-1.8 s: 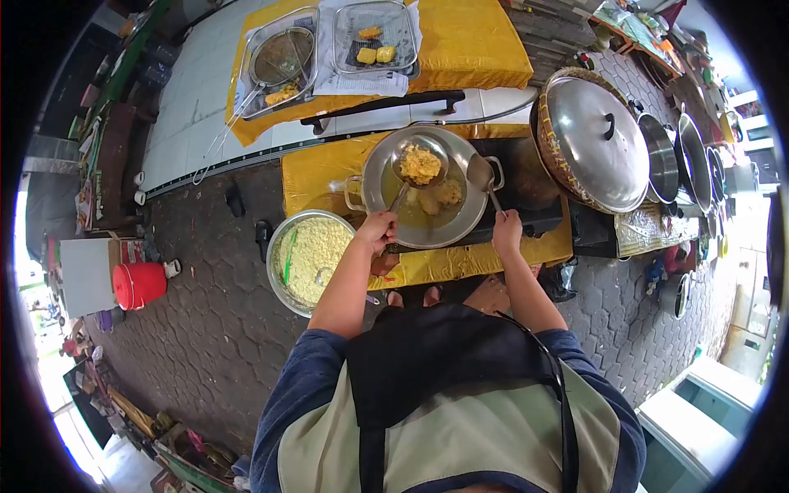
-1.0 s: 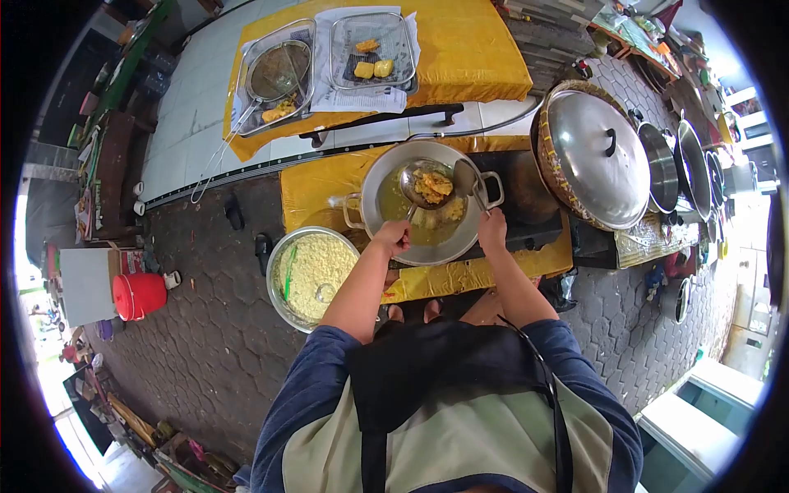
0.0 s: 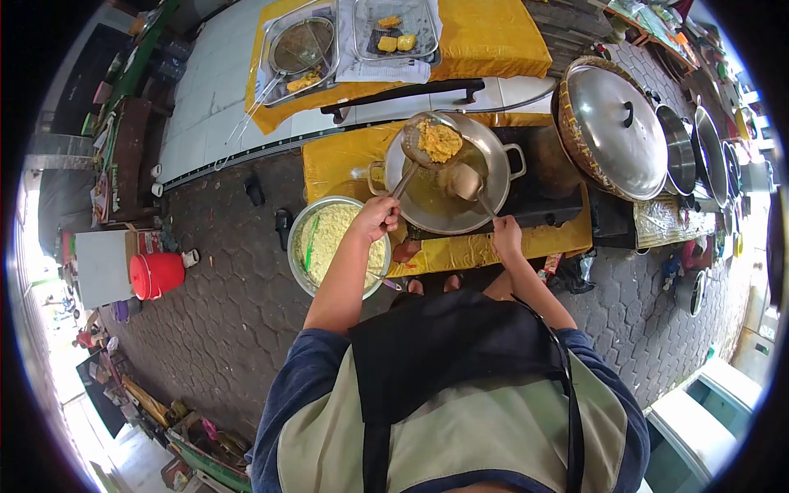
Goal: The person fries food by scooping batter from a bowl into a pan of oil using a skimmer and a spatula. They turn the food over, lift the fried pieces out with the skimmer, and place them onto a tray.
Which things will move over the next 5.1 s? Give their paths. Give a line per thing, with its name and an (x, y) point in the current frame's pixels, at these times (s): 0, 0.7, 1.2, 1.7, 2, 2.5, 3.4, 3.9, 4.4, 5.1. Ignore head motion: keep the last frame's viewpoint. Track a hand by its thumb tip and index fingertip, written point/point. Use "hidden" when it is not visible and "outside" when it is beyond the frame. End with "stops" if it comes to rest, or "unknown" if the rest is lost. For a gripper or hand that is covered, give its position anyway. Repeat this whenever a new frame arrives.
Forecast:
perforated metal skimmer: (415, 161) (391, 165) (416, 197) (409, 206) (390, 187) (396, 195) (389, 181) (409, 194) (429, 202) (419, 195)
metal spatula: (475, 191) (461, 188) (479, 170) (469, 169) (465, 169) (454, 157) (479, 205) (473, 218) (514, 205) (495, 197)
golden corn fritter: (439, 141) (414, 143) (430, 173) (419, 183) (400, 163) (408, 170) (412, 180) (431, 190) (454, 189) (442, 177)
left hand: (398, 202)/(397, 203) (370, 206)/(368, 207) (403, 232)/(401, 236) (400, 235)/(399, 239) (386, 218)/(384, 221) (391, 229)/(389, 231) (362, 210)/(365, 208) (381, 217)/(381, 219) (398, 232)/(396, 234) (398, 230)/(398, 232)
right hand: (497, 219)/(500, 226) (478, 213)/(485, 214) (495, 205)/(500, 208) (493, 208)/(497, 211) (488, 209)/(492, 211) (478, 196)/(479, 200) (501, 232)/(506, 236) (497, 239)/(492, 244) (527, 244)/(525, 248) (514, 222)/(519, 225)

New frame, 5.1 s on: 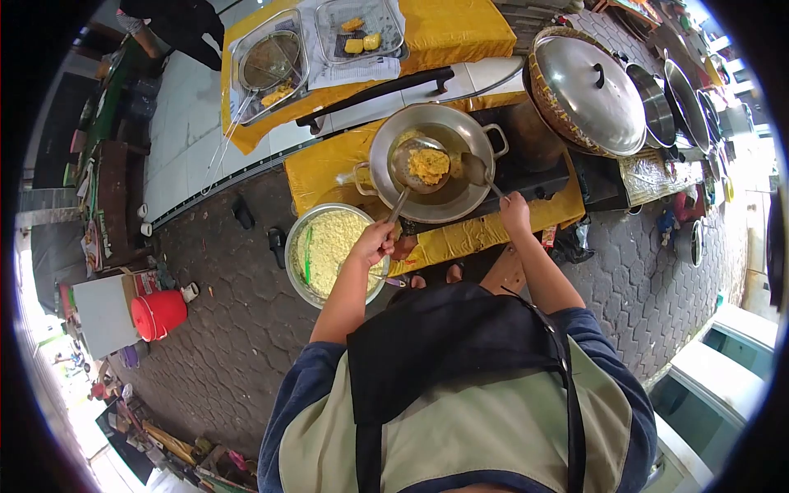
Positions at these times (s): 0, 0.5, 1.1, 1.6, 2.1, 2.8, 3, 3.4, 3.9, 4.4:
perforated metal skimmer: (408, 186) (397, 189) (431, 192) (421, 180) (437, 174) (450, 168) (451, 172) (450, 196) (415, 182) (389, 159)
metal spatula: (483, 177) (476, 155) (497, 162) (500, 165) (498, 163) (495, 150) (496, 143) (503, 154) (472, 174) (432, 190)
golden corn fritter: (428, 165) (416, 165) (450, 173) (439, 158) (454, 157) (463, 150) (466, 149) (464, 173) (429, 154) (405, 126)
round browned corn fritter: hidden (452, 150) (429, 139) stops
left hand: (394, 225)/(394, 226) (382, 237)/(382, 240) (419, 230)/(418, 232) (414, 219)/(412, 222) (434, 203)/(433, 207) (443, 194)/(442, 199) (439, 208)/(437, 213) (437, 235)/(435, 237) (408, 227)/(408, 230) (381, 212)/(384, 214)
right hand: (505, 198)/(512, 201) (494, 184)/(499, 182) (516, 185)/(520, 190) (517, 186)/(521, 191) (511, 186)/(516, 186) (506, 174)/(512, 173) (513, 179)/(519, 174) (529, 189)/(531, 186) (506, 191)/(505, 197) (465, 212)/(465, 216)

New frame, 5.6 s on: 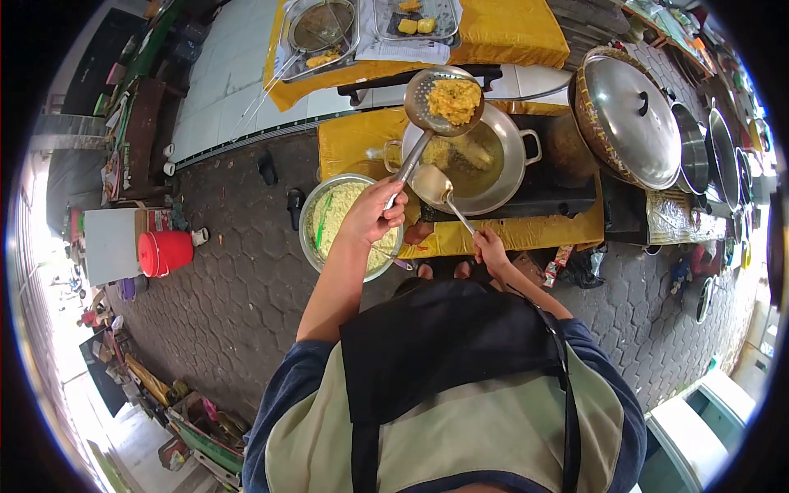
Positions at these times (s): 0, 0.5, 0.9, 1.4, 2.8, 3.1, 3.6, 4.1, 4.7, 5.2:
perforated metal skimmer: (429, 128) (432, 115) (423, 171) (431, 168) (429, 136) (422, 127) (416, 115) (428, 177) (430, 172) (424, 129)
metal spatula: (445, 198) (473, 176) (506, 137) (479, 116) (512, 131) (508, 163) (508, 164) (498, 151) (496, 145) (514, 161)
golden corn fritter: (454, 100) (457, 81) (439, 149) (445, 146) (442, 104) (440, 92) (435, 72) (447, 143) (449, 142) (449, 89)
left hand: (401, 184)/(400, 188) (402, 178)/(401, 182) (410, 204)/(410, 210) (425, 192)/(424, 197) (419, 172)/(417, 175) (405, 174)/(405, 175) (394, 175)/(393, 179) (414, 213)/(412, 217) (414, 216)/(413, 220) (399, 194)/(398, 199)
right hand: (477, 233)/(477, 239) (499, 210)/(497, 216) (524, 170)/(522, 176) (505, 140)/(505, 145) (537, 162)/(538, 164) (532, 192)/(535, 195) (529, 194)/(532, 197) (523, 178)/(526, 176) (523, 181)/(523, 181) (527, 182)/(531, 182)

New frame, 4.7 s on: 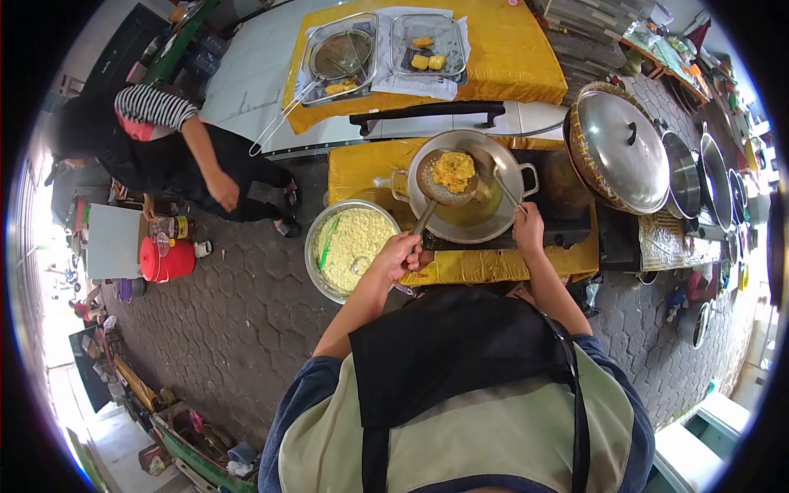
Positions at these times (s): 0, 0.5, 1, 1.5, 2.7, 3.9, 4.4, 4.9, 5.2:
perforated metal skimmer: (435, 198) (433, 156) (431, 154) (437, 150) (428, 159) (415, 178) (426, 180) (417, 193) (418, 221)
metal spatula: (496, 176) (513, 192) (504, 196) (499, 187) (467, 187) (443, 213) (456, 226) (461, 233) (464, 235)
golden corn fritter: (454, 171) (457, 123) (453, 119) (459, 115) (449, 124) (431, 145) (445, 149) (430, 160) (427, 191)
pale oblong fritter: hidden (476, 187) (465, 186) (464, 187) (446, 196) stops
left hand: (419, 238)/(418, 241) (408, 213)/(407, 218) (406, 210)/(404, 216) (412, 205)/(411, 210) (407, 213)/(404, 221) (397, 225)/(396, 230) (404, 231)/(404, 235) (405, 235)/(402, 244) (414, 243)/(411, 249)
right hand: (519, 209)/(520, 209) (524, 212)/(528, 212) (521, 213)/(521, 217) (514, 211)/(519, 208) (492, 207)/(494, 208) (470, 238)/(473, 232) (487, 258)/(489, 252) (494, 260)/(492, 256) (493, 256)/(495, 250)

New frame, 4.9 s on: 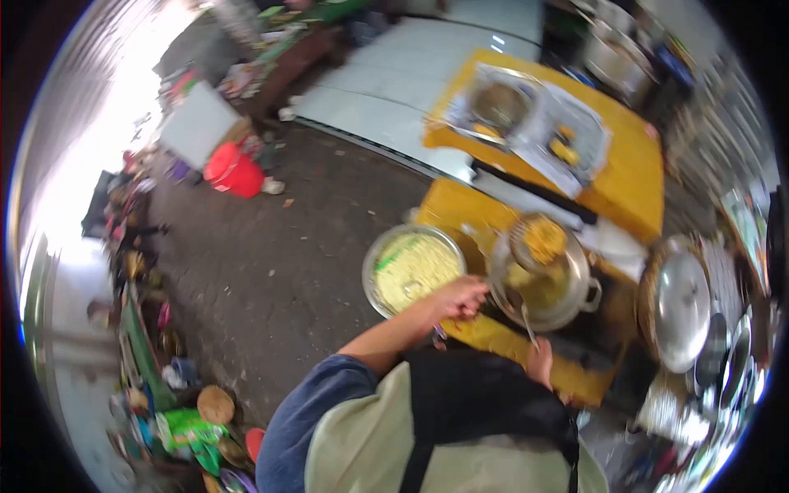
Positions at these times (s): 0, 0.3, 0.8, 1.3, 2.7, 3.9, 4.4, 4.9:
perforated metal skimmer: (518, 259) (502, 281) (513, 267) (484, 189) (445, 88) (474, 115) (506, 265) (518, 280)
golden corn fritter: (544, 239) (527, 259) (538, 248) (514, 175) (501, 119) stops
left hand: (489, 287)/(482, 292) (488, 297)/(483, 301) (490, 296)/(484, 301) (445, 220)/(440, 222) (453, 148)/(452, 139) (461, 180)/(463, 173) (460, 286)/(463, 279) (483, 298)/(480, 291)
right hand: (536, 347)/(536, 343) (536, 343)/(539, 339) (537, 344)/(540, 341) (536, 344)/(540, 341) (527, 343)/(532, 341) (530, 345)/(534, 343) (532, 354)/(537, 350) (531, 363)/(536, 358)

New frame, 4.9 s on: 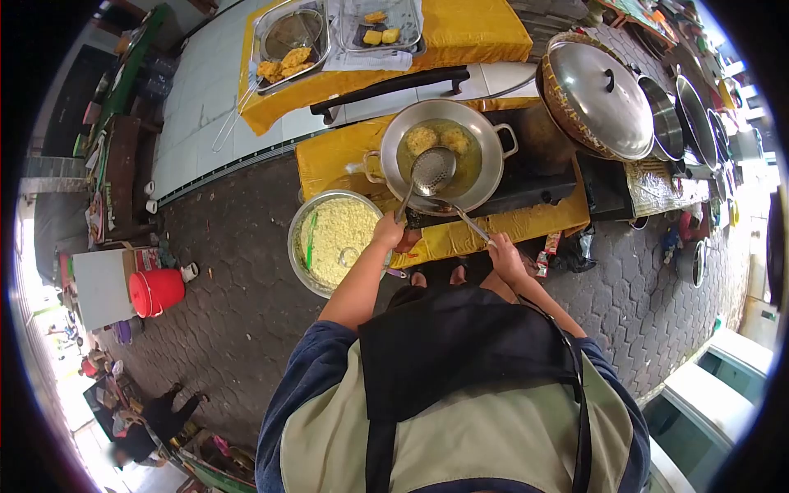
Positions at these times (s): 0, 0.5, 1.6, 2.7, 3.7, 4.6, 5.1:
perforated metal skimmer: (422, 181) (442, 184) (420, 170) (428, 178) (431, 168) (459, 187) (458, 159)
metal spatula: (457, 211) (474, 205) (487, 187) (536, 202) (540, 224) (549, 222) (555, 219)
left hand: (402, 223)/(396, 218) (412, 216)/(409, 218) (395, 213)/(387, 200) (406, 223)/(404, 219) (412, 210)/(406, 202) (439, 223)/(440, 224) (437, 205)/(442, 206)
right hand: (492, 246)/(494, 238) (508, 245)/(509, 237) (518, 226)/(520, 217) (568, 232)/(567, 227) (561, 249)/(563, 245) (570, 246)/(572, 240) (573, 246)/(574, 239)

